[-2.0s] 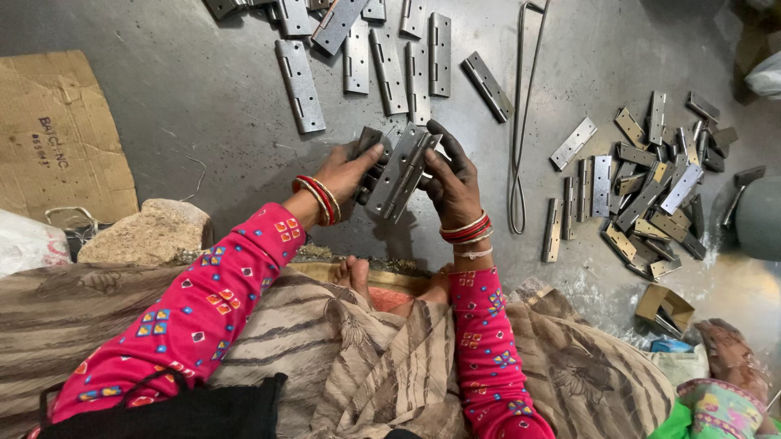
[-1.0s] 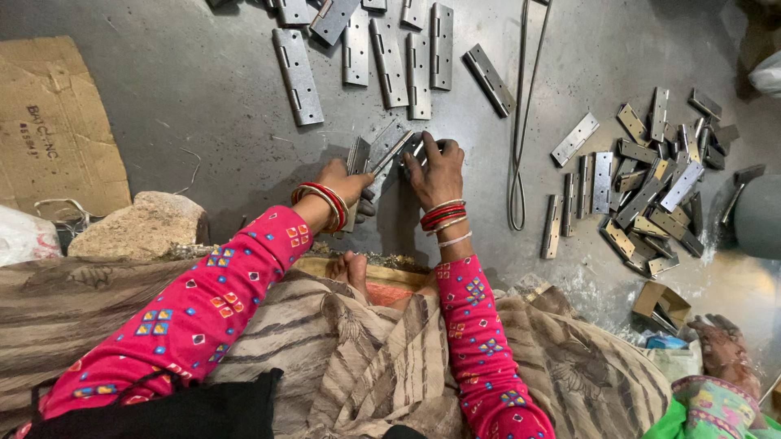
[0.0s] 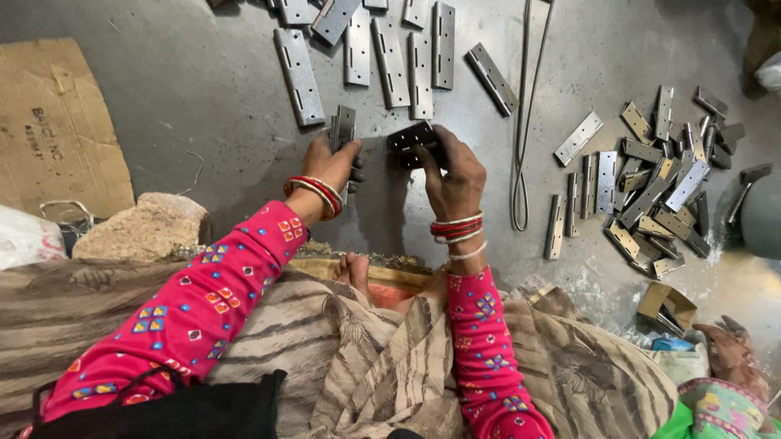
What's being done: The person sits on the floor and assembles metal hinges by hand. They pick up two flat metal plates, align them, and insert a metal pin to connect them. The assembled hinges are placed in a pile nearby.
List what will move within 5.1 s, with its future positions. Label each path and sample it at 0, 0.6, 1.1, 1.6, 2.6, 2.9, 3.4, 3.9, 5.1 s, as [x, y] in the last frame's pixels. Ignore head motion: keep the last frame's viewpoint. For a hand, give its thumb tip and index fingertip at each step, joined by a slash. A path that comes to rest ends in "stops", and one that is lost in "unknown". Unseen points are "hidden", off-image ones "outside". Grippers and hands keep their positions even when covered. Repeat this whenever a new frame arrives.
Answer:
stack of folded steel hinges: [343, 137] [339, 145] [327, 133] [340, 154] [292, 92] [303, 106] [305, 105] [313, 105] [320, 109]
steel butt hinge: [412, 144] [393, 136] [359, 145] hidden hidden hidden hidden hidden hidden
large steel butt hinge: [299, 77] [299, 77] [299, 77] [299, 77] [319, 102] [355, 148] [361, 145] [395, 128] hidden
bluish steel hinge: [336, 16] [336, 16] [336, 16] [336, 16] [336, 16] [336, 16] [336, 16] [336, 16] [357, 66]
left hand: [358, 141]/[354, 143] [354, 112]/[349, 118] [343, 122]/[334, 125] [364, 133]/[359, 137] [300, 68]/[280, 86] [319, 84]/[308, 91] [322, 86]/[306, 96] [328, 82]/[327, 93] [331, 86]/[324, 96]
right hand: [420, 144]/[434, 119] [416, 152]/[429, 141] [382, 197]/[376, 156] [369, 173]/[374, 152] [351, 117]/[360, 111] [387, 159]/[400, 147] [396, 158]/[400, 143] [415, 139]/[416, 128] [378, 105]/[390, 88]

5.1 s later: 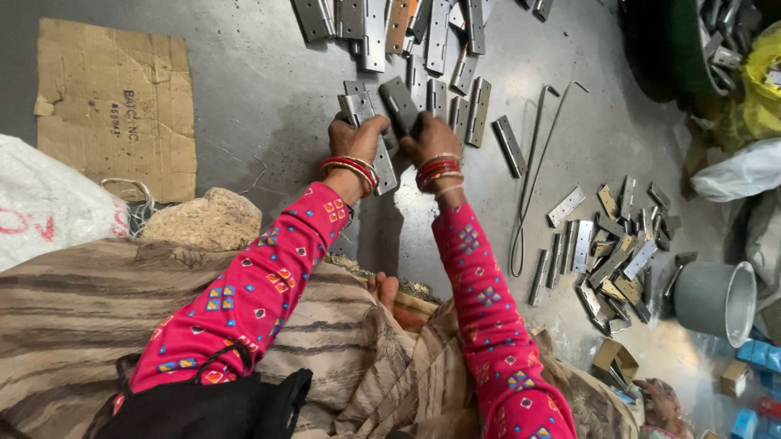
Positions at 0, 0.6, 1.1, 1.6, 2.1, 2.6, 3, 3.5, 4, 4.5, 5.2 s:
stack of folded steel hinges: [367, 138] [364, 139] [355, 128] [354, 124] [390, 146] [409, 134] [375, 133] [378, 143] [375, 148] [387, 154] [393, 127]
bluish steel hinge: [400, 107] [393, 163] [391, 142] [413, 162] [406, 149] hidden hidden hidden hidden hidden hidden
steel butt hinge: [437, 100] [437, 100] [437, 100] [437, 100] [437, 100] [437, 100] [437, 110] [429, 151] [444, 173] [405, 141] hidden
left hand: [384, 121]/[371, 127] [381, 122]/[372, 129] [372, 114]/[352, 120] [371, 107]/[350, 115] [415, 115]/[401, 133] [422, 152]/[403, 115] [390, 133]/[376, 120] [386, 108]/[388, 112] [390, 110]/[387, 119] [406, 119]/[402, 121] [393, 97]/[403, 98]
right hand: [406, 143]/[419, 130] [392, 175]/[400, 155] [397, 154]/[400, 149] [414, 173]/[425, 165] [427, 159]/[423, 149] [444, 149]/[449, 146] [427, 138]/[449, 136] [429, 158]/[434, 152] [434, 177]/[446, 170] [420, 154]/[422, 150] [422, 107]/[437, 102]

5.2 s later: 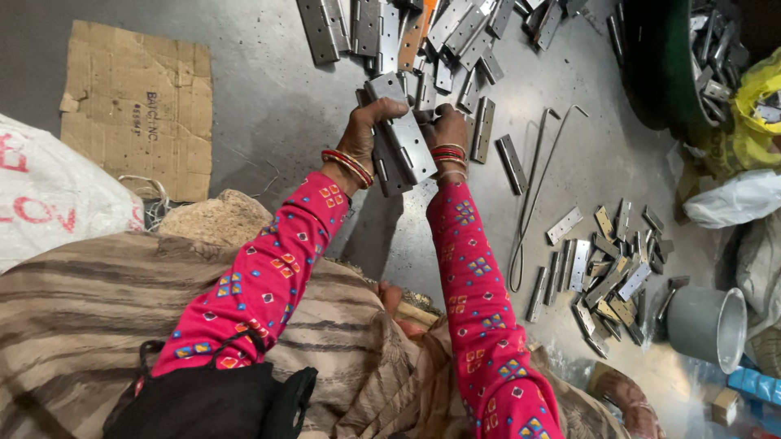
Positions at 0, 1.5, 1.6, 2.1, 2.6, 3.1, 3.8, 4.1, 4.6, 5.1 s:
long bent wire hook: [532, 198] [532, 198] [532, 198] [532, 198] [532, 198] [532, 198] [532, 198] [532, 198] [532, 198] [522, 178]
stack of folded steel hinges: [397, 134] [396, 153] [394, 160] [415, 205] [537, 258] hidden hidden hidden hidden hidden
dark folded hinge: [511, 165] [511, 165] [511, 165] [511, 165] [511, 165] [511, 165] [560, 177] [515, 196] [496, 206] hidden
shiny folded hinge: hidden hidden hidden [384, 162] [407, 199] [391, 193] [397, 180] [410, 177] [418, 167] [420, 174]
left hand: [398, 105]/[407, 106] [409, 113]/[408, 123] [409, 120]/[412, 128] [439, 162]/[409, 168] [421, 208]/[402, 176] [388, 206]/[382, 165] [379, 206]/[380, 162] [402, 194]/[396, 176] [420, 169]/[412, 165] [422, 181]/[415, 170]
right hand: [421, 115]/[437, 112] [419, 170]/[446, 147] [416, 169]/[425, 147] [406, 207]/[399, 208] [545, 251]/[526, 253] [569, 250]/[565, 252] [492, 188]/[510, 185] [468, 194]/[471, 196] [441, 203]/[433, 204] [521, 234]/[534, 241]

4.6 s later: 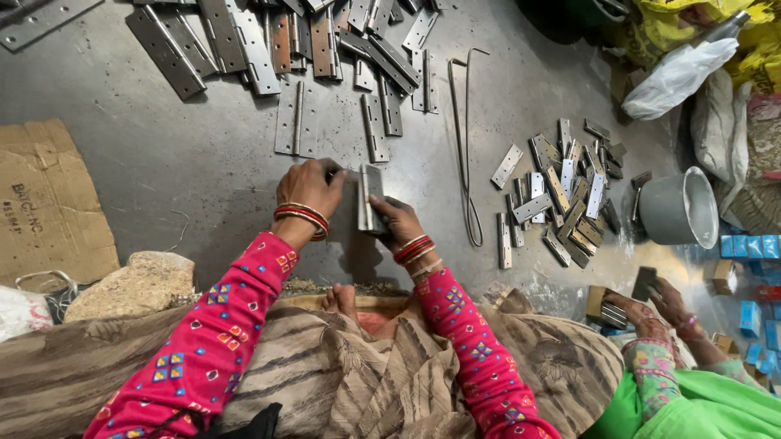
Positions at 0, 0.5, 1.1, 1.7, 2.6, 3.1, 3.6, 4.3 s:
long bent wire hook: [463, 146] [464, 146] [448, 69] [319, 25] outside [374, 58] [444, 33] [432, 63]
left hand: [340, 174]/[333, 172] [345, 185]/[338, 176] [346, 204]/[334, 192] [343, 193]/[334, 182] [328, 191]/[327, 179] [332, 200]/[323, 177] [327, 184]/[326, 178] [320, 191]/[320, 179]
right hand: [378, 198]/[373, 201] [477, 201]/[493, 203] [449, 161]/[454, 146] [362, 120]/[358, 94] [432, 45]/[430, 23] [405, 159]/[410, 130] [442, 140]/[456, 116] [433, 156]/[446, 133]

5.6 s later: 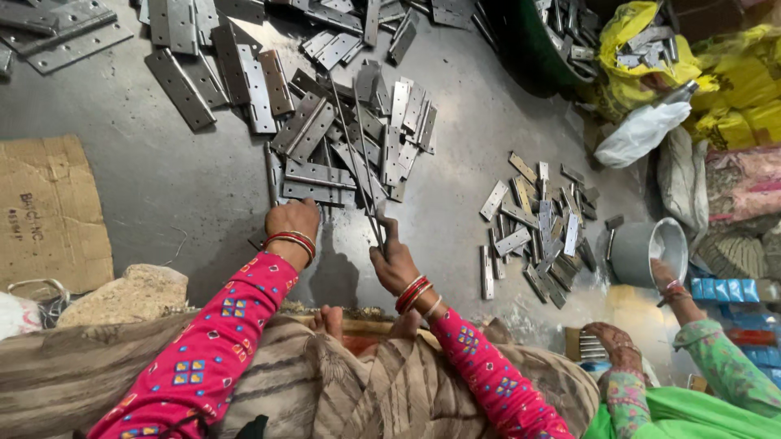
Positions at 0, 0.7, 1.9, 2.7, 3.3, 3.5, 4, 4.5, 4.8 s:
long bent wire hook: [354, 159] [421, 210] [441, 181] stops
stack of folded steel hinges: hidden hidden [345, 220] [351, 216] [356, 237] [360, 236] [355, 236] [364, 229] [368, 230]
dark steel hinge: hidden hidden [282, 237] [282, 237] [282, 237] [282, 237] [287, 231] [310, 224] [324, 215]
left hand: [302, 216]/[301, 212] [304, 203]/[307, 197] [272, 159]/[261, 169] [321, 218]/[314, 196] [263, 221]/[251, 191] [263, 212]/[222, 181] [270, 227]/[265, 214] [295, 222]/[291, 213] [299, 219]/[299, 200]
right hand: [375, 250]/[383, 221] [425, 282]/[436, 249] [340, 247]/[353, 233] [344, 229]/[349, 222] [350, 220]/[341, 226] [354, 219]/[346, 225] [350, 220]/[344, 223] [359, 215]/[353, 216] [364, 214]/[357, 216]

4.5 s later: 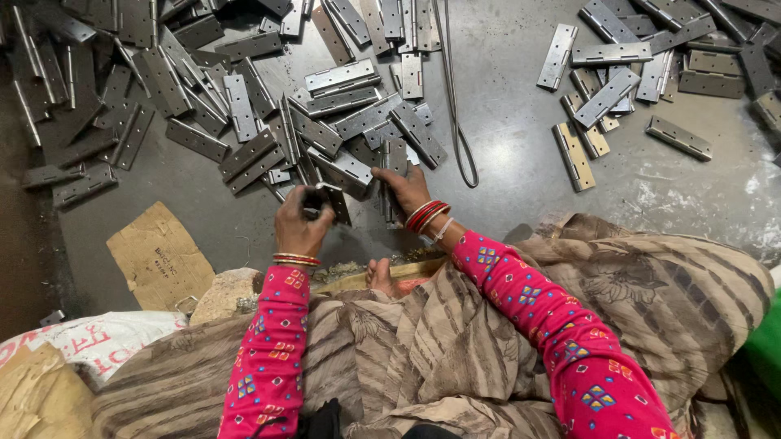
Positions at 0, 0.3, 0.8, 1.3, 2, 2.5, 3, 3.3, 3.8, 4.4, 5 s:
stack of folded steel hinges: [394, 179] [398, 178] [394, 182] [388, 186] [383, 196] [386, 195] stops
dark steel hinge: [332, 202] [331, 193] [302, 190] [315, 202] hidden hidden hidden hidden hidden hidden hidden
brownish steel hinge: [251, 161] [251, 161] [251, 161] [251, 161] [251, 161] [268, 169] [276, 204] [307, 187] hidden hidden hidden
grey steel hinge: hidden hidden hidden hidden [288, 130] [288, 130] [288, 130] [288, 130] [286, 129] [307, 180] [358, 213]
left hand: [327, 203]/[320, 198] [322, 202]/[311, 188] [290, 183]/[297, 176] [310, 186]/[315, 181] [343, 174]/[343, 162] [285, 196]/[263, 176] [280, 201]/[258, 201] [305, 187]/[298, 180] [299, 152]/[284, 142] [312, 202]/[303, 191] [363, 200]/[354, 200]
right hand: [377, 170]/[382, 170] [381, 167]/[384, 168] [378, 171]/[382, 174] [371, 173]/[376, 175] [369, 184]/[364, 189] [370, 193]/[370, 192] [370, 185]/[372, 188] [372, 178]/[370, 184] [372, 185]/[374, 185] stops

